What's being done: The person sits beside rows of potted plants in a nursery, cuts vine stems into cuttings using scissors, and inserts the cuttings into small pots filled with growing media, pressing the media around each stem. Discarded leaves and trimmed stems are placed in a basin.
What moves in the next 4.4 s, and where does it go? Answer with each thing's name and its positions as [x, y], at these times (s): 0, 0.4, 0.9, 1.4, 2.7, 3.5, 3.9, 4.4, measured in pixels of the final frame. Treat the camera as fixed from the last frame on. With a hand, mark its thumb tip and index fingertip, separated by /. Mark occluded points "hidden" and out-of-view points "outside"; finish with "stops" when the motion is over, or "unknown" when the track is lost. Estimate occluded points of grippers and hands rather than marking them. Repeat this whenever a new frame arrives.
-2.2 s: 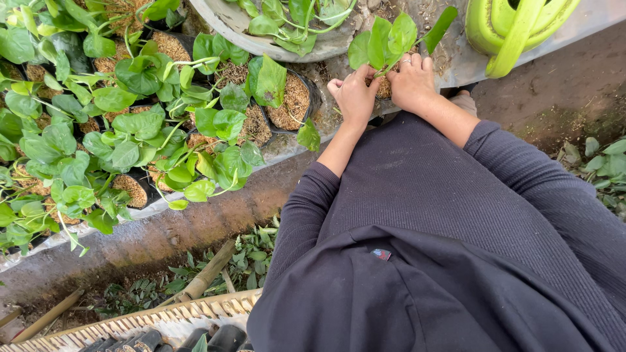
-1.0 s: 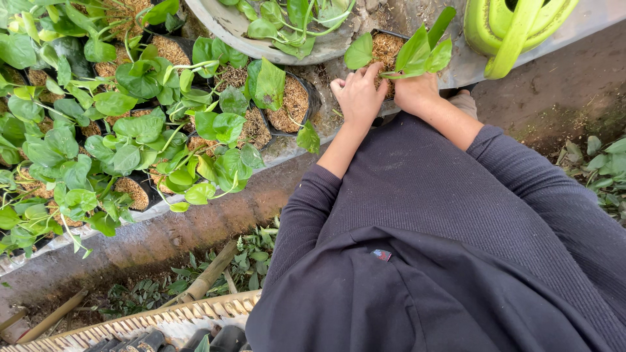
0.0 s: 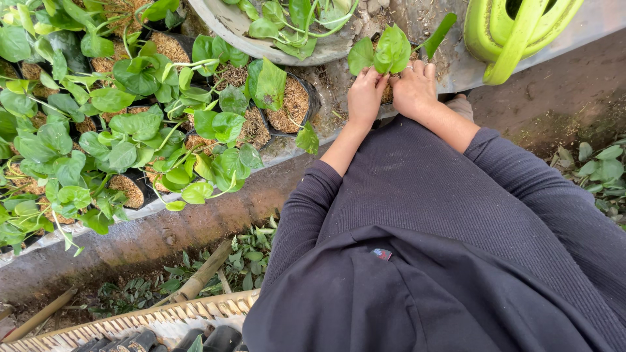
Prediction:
cutting with round green leaf: hidden hidden hidden hidden hidden [421, 105] [391, 103] [382, 109]
left hand: [389, 70]/[383, 62] [387, 69]/[380, 66] [387, 75]/[380, 68] [359, 26]/[361, 14] unknown
right hand: [398, 89]/[393, 84] [408, 84]/[398, 75] [405, 80]/[401, 74] [414, 69]/[405, 63] [442, 36]/[432, 29] [440, 57]/[438, 55] [410, 65]/[410, 63] [401, 66]/[402, 61]

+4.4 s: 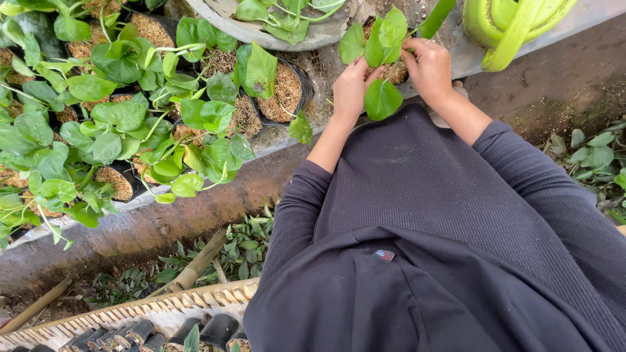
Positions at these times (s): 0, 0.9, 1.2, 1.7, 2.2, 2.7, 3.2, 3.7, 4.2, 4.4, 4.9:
cutting with round green leaf: [382, 97] [372, 71] [376, 83] [400, 106] [332, 90] [386, 69] [344, 91] [419, 95] [377, 96] stops
left hand: [384, 67]/[374, 57] [378, 68]/[368, 55] [377, 72]/[369, 59] [382, 84]/[379, 66] [350, 67]/[353, 61] [373, 66]/[368, 53] [380, 70]/[379, 49] [388, 64]/[385, 49] [378, 67]/[372, 58] [378, 71]/[373, 63] [372, 70]/[374, 54]
right hand: [403, 52]/[404, 46] [414, 58]/[410, 51] [400, 69]/[398, 60] [390, 74]/[393, 66] [397, 70]/[394, 60] [378, 80]/[387, 58] [405, 76]/[392, 63] [433, 52]/[433, 49] [402, 56]/[403, 51] [397, 61]/[397, 55] [390, 61]/[393, 53]

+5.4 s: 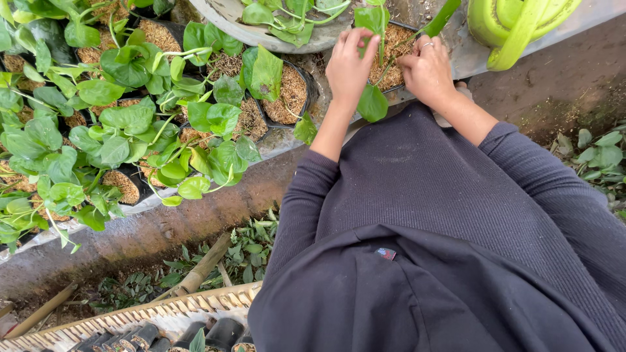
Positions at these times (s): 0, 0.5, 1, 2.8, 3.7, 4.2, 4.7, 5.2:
cutting with light green pointed leaf: [373, 22] [388, 20] stops
left hand: [378, 37]/[370, 34] [381, 65]/[370, 59] [381, 81]/[370, 71] [305, 5]/outside outside outside outside outside
right hand: [409, 65]/[404, 61] [395, 59]/[386, 54] [385, 64]/[386, 47] unknown

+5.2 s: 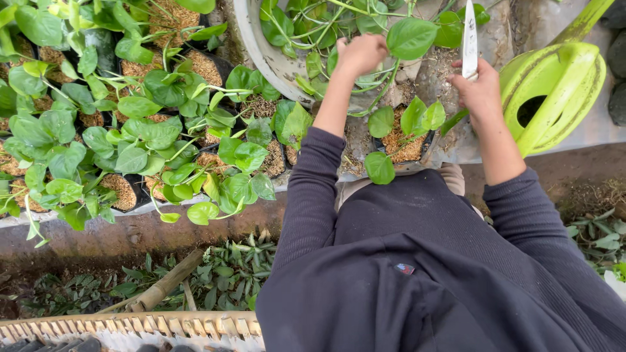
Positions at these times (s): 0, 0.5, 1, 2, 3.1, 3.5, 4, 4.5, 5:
knife with silver blade: [469, 47] [500, 42] [476, 43] [411, 17] [461, 38] [432, 46] [511, 51] [350, 72] [360, 76]
long leafy vine stem: [367, 12] [360, 23] [365, 29] [377, 43] [424, 26] [360, 57] [301, 69] [277, 102] [286, 108]
cutting with large heart-shaped leaf: hidden hidden hidden hidden [498, 104] [468, 108] [410, 51] [403, 69] [406, 64]
right hand: [449, 76]/[456, 65] [466, 61]/[477, 52] [449, 71]/[458, 59] [390, 26]/[394, 26] [440, 66]/[428, 59] [423, 75]/[410, 67] [468, 73]/[491, 47] [363, 96]/[353, 71] [364, 89]/[359, 71]

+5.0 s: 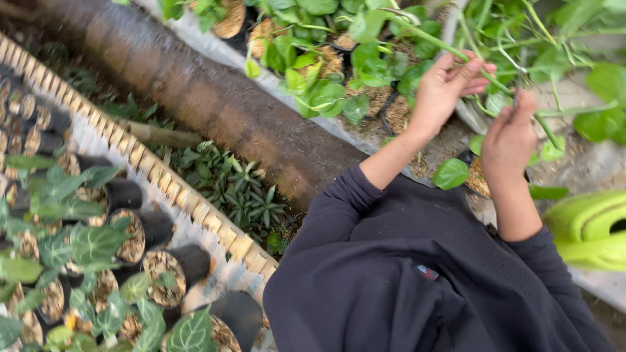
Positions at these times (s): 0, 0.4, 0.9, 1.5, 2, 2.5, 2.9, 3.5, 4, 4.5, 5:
knife with silver blade: [516, 96] [518, 116] [547, 131] [521, 151] [549, 150] [576, 148] hidden hidden hidden hidden hidden
long leafy vine stem: [462, 56] [490, 75] [556, 95] [540, 42] [545, 68] stops
cutting with large heart-shaped leaf: [567, 115] [573, 158] [601, 192] [588, 209] [557, 102] [528, 102] [544, 142] [539, 184] [509, 160] [500, 161] [495, 157]
left hand: [474, 60]/[480, 57] [487, 89]/[490, 88] [531, 102]/[534, 101] [536, 68]/[535, 52] [557, 118]/[570, 121] [537, 150]/[559, 136] [538, 169]/[543, 161] [488, 169]/[502, 171] [485, 179]/[490, 163] [478, 182]/[471, 175] [478, 180]/[471, 174]
right hand: [507, 109]/[522, 90] [513, 138]/[526, 126] [541, 165]/[556, 155] [534, 178]/[542, 170] [511, 189]/[530, 162] [574, 165]/[600, 146] [553, 165]/[568, 168] [517, 199]/[524, 204] [500, 182]/[506, 184] [494, 185]/[500, 185] [490, 185]/[494, 187]

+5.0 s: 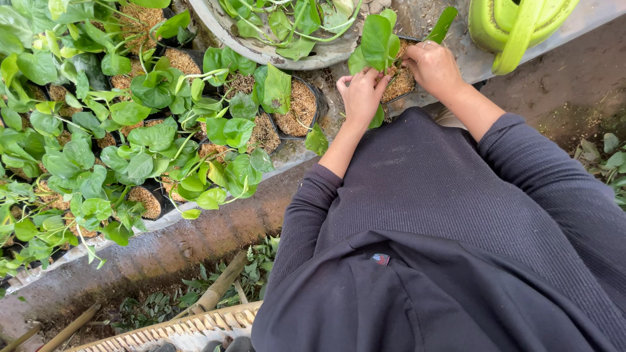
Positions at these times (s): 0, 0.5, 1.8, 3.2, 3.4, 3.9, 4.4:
cutting with large heart-shaped leaf: [378, 44] [378, 41] [378, 36] [324, 79] [337, 73] [335, 60] [340, 64]
left hand: [390, 73]/[382, 74] [390, 73]/[382, 74] [387, 72]/[385, 68] [364, 61]/[361, 58] [370, 65]/[365, 63] [374, 62]/[367, 65] [378, 66]/[369, 65]
right hand: [403, 61]/[407, 59] [402, 64]/[403, 62] [398, 59]/[397, 58] [406, 74]/[390, 63] [406, 73]/[390, 61] [408, 75]/[392, 63] [409, 80]/[389, 69]

